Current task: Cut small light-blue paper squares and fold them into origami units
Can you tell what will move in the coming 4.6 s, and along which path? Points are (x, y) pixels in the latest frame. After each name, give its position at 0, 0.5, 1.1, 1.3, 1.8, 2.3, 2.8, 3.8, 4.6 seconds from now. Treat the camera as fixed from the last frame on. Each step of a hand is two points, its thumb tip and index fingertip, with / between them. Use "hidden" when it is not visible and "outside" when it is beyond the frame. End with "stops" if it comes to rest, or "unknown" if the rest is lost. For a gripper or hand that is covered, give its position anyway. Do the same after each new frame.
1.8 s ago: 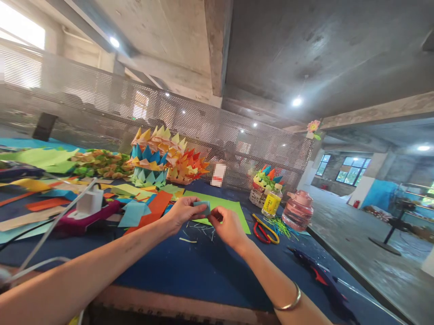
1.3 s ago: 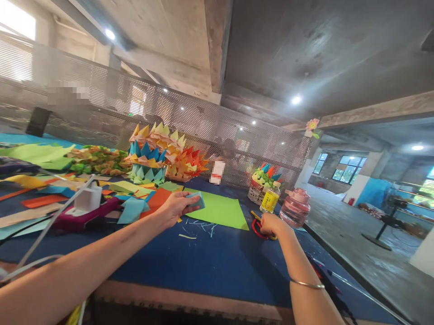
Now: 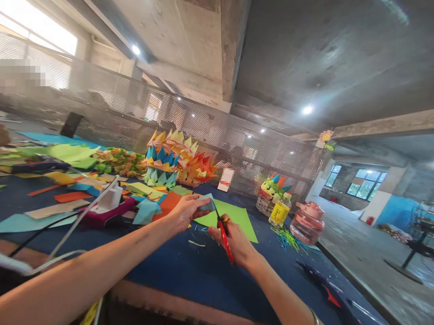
red and yellow scissors: (223, 231) (224, 231) (223, 232) (223, 232) (222, 232) (223, 233) (223, 232) (233, 227) (271, 241)
stack of light-blue paper squares: (206, 203) (207, 203) (206, 203) (206, 203) (206, 204) (206, 205) (210, 212) (204, 203) (206, 205)
left hand: (213, 199)/(209, 199) (213, 199)/(209, 199) (213, 199)/(207, 200) (213, 200)/(208, 200) (213, 200)/(208, 200) (212, 201)/(208, 201) (216, 207)/(213, 207) (210, 198)/(207, 198) (211, 201)/(208, 201)
right hand: (212, 229)/(220, 231) (212, 228)/(221, 231) (212, 229)/(221, 231) (212, 228)/(221, 233) (211, 228)/(220, 233) (211, 226)/(218, 234) (213, 227)/(219, 230) (221, 225)/(229, 229) (268, 234)/(269, 233)

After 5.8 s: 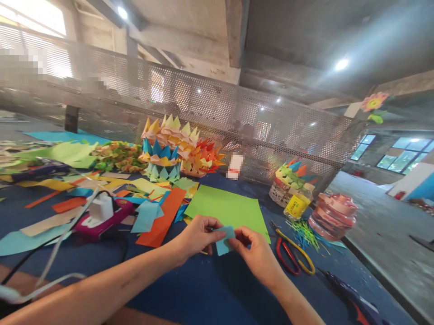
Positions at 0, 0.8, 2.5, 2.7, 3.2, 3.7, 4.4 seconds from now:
stack of light-blue paper squares: (224, 240) (226, 241) (243, 252) (240, 253) (242, 263) stops
orange paper strip: (163, 217) (163, 217) hidden (224, 196) (226, 219) (223, 212) (227, 213)
right hand: (228, 238)/(229, 241) (230, 239)/(237, 243) (248, 249)/(253, 250) (246, 251)/(251, 252) (247, 256)/(251, 259) (252, 254)/(251, 247) (243, 239)/(241, 240)

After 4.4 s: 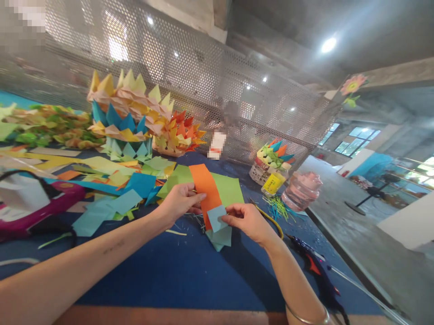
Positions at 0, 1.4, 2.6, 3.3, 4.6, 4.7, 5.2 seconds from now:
red and yellow scissors: (270, 219) (270, 219) (270, 219) (270, 219) (261, 220) (261, 218) (231, 207)
single light-blue paper square: (217, 218) (217, 210) (216, 211) (216, 212) (208, 203) (206, 200) (199, 182)
orange paper strip: (207, 192) (213, 195) (213, 195) (214, 196) (203, 190) (200, 186) (186, 169)
left hand: (212, 194)/(210, 191) (218, 207)/(219, 200) (218, 208)/(219, 200) (218, 208)/(220, 204) (212, 199)/(213, 194) (210, 196)/(210, 191) (200, 177)/(200, 176)
right hand: (223, 217)/(221, 217) (221, 210)/(227, 215) (220, 211)/(227, 216) (219, 211)/(226, 216) (265, 227)/(264, 213) (257, 220)/(257, 209) (223, 197)/(221, 204)

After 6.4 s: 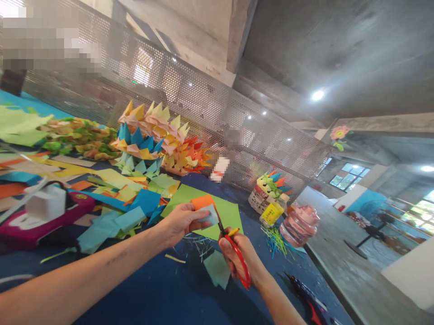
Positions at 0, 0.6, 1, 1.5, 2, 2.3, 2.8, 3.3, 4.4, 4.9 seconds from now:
red and yellow scissors: (231, 247) (230, 250) (230, 252) (231, 254) (230, 254) (230, 255) (231, 255) (232, 255) (236, 249) (240, 243)
single light-blue paper square: (208, 216) (209, 218) (211, 223) (212, 224) (212, 226) (213, 227) (214, 228) (215, 231) (205, 261) (211, 234)
orange paper strip: (203, 202) (203, 204) (206, 209) (207, 209) (208, 210) (208, 210) (209, 213) (211, 214) (214, 236) (228, 218)
left hand: (213, 212)/(213, 210) (214, 213)/(213, 211) (215, 219)/(217, 216) (216, 221)/(217, 218) (217, 221)/(218, 219) (218, 223)/(219, 219) (218, 224)/(220, 220) (220, 227)/(221, 226) (206, 256)/(220, 258) (221, 232)/(220, 230)
right hand: (217, 241)/(222, 245) (214, 243)/(223, 249) (215, 246)/(226, 254) (215, 245)/(224, 253) (214, 248)/(226, 255) (215, 246)/(226, 257) (217, 244)/(224, 259) (217, 246)/(226, 261) (215, 249)/(226, 235) (222, 233)/(234, 228)

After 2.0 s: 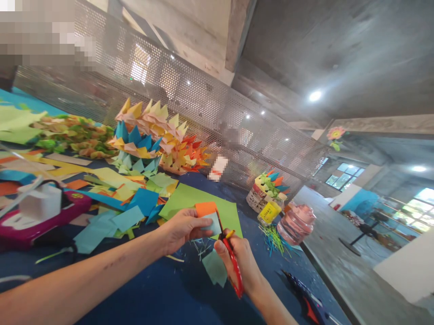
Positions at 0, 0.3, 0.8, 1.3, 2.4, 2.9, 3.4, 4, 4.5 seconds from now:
red and yellow scissors: (229, 253) (229, 254) (229, 253) (230, 254) (234, 247) (238, 241) (236, 238) (229, 259) (229, 254)
single light-blue paper square: (211, 225) (212, 226) (212, 227) (213, 230) (203, 260) (210, 233) (207, 219) (198, 205) (202, 213)
orange paper strip: (206, 209) (207, 209) (207, 212) (209, 213) (212, 235) (226, 217) (231, 213) (211, 208) (218, 215)
left hand: (215, 220)/(217, 217) (217, 222)/(218, 218) (216, 223)/(218, 219) (219, 226)/(220, 224) (205, 254)/(218, 256) (219, 230)/(218, 229) (219, 222)/(218, 223) (210, 204)/(209, 203) (213, 212)/(214, 210)
right hand: (212, 247)/(224, 254) (214, 244)/(225, 256) (216, 243)/(223, 257) (215, 245)/(224, 259) (214, 247)/(224, 233) (220, 232)/(232, 227) (222, 226)/(228, 223) (219, 237)/(210, 256) (219, 232)/(214, 249)

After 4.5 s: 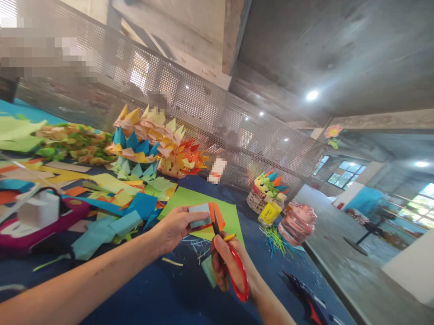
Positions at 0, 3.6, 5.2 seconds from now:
red and yellow scissors: (227, 255) (227, 259) (248, 245)
single light-blue paper square: (199, 215) (203, 225) (230, 235)
orange paper strip: (216, 217) (218, 224) (209, 228)
left hand: (211, 214)/(211, 212) (216, 226)/(216, 226) (198, 225)/(203, 224)
right hand: (216, 234)/(212, 251) (216, 239)/(215, 251) (239, 236)/(241, 243)

